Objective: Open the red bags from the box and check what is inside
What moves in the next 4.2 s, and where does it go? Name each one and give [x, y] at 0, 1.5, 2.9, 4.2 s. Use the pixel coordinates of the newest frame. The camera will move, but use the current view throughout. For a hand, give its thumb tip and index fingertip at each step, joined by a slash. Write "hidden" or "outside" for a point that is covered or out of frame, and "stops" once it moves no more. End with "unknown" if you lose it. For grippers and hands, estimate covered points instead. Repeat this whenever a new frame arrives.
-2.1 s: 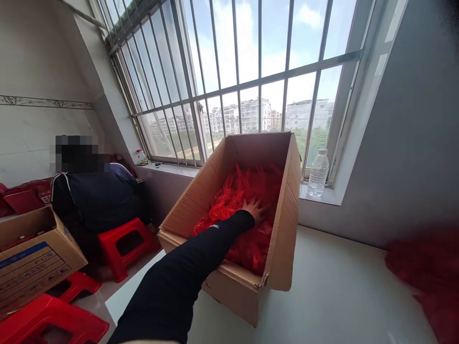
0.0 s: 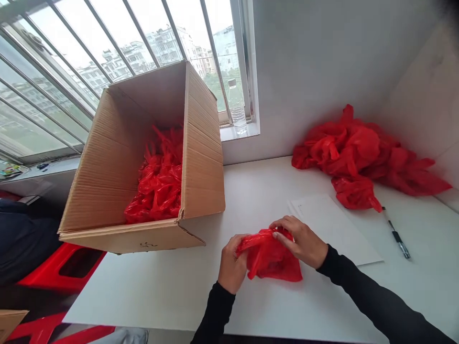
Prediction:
small red plastic bag: [273, 256] [258, 270] [259, 281] [280, 279]
left hand: [245, 247]/[254, 240] [232, 261]/[234, 264] [228, 272]/[235, 259] [242, 264]/[251, 255]
right hand: [277, 231]/[271, 230] [273, 255]/[263, 247] [272, 257]/[280, 268] [298, 260]/[287, 262]

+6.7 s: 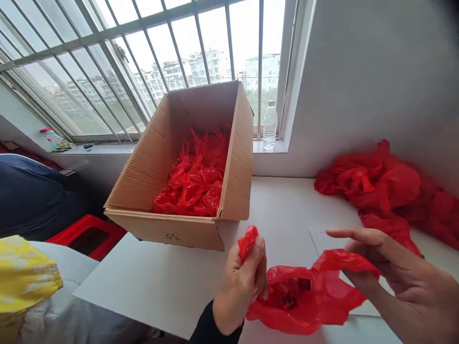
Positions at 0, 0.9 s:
left hand: [264, 239]/[264, 267] [321, 289]/[318, 308]

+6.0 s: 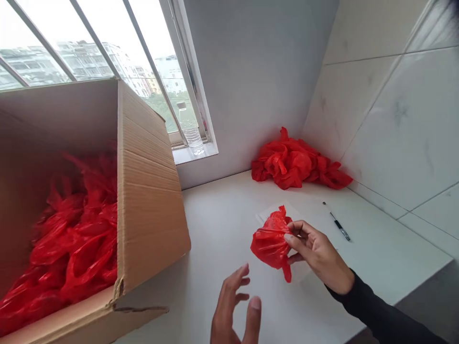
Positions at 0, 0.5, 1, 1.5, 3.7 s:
small red plastic bag: [273, 243] [248, 292] [248, 298] [252, 304] outside
right hand: [287, 235]/[284, 233] [265, 289]/[254, 280] [278, 279]/[268, 271] [288, 282]/[285, 281] [268, 328]/[247, 322]

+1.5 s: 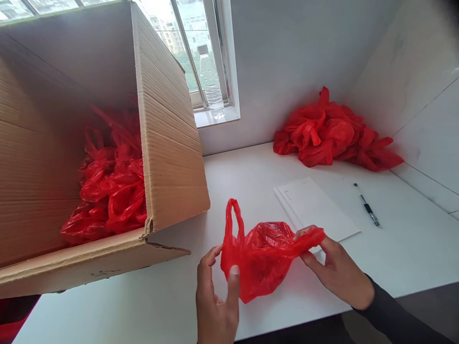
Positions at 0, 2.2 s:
small red plastic bag: [263, 258] [243, 298]
left hand: [231, 263]/[222, 248] [220, 271]/[225, 270]
right hand: [301, 247]/[297, 245] [275, 278]/[255, 271]

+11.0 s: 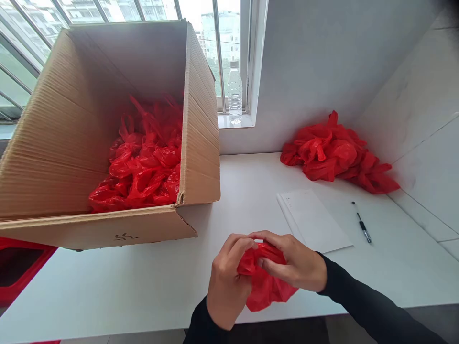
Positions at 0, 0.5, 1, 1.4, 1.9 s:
small red plastic bag: [267, 277] [272, 281] [269, 279] [267, 264] [262, 266]
left hand: [245, 261]/[259, 254] [251, 263]/[262, 256] [249, 257]/[251, 256] [248, 263]/[262, 252] [245, 287]/[257, 279]
right hand: [264, 263]/[245, 243] [263, 240]/[250, 251] [258, 244]/[260, 258] [264, 233]/[262, 241] [281, 216]/[280, 223]

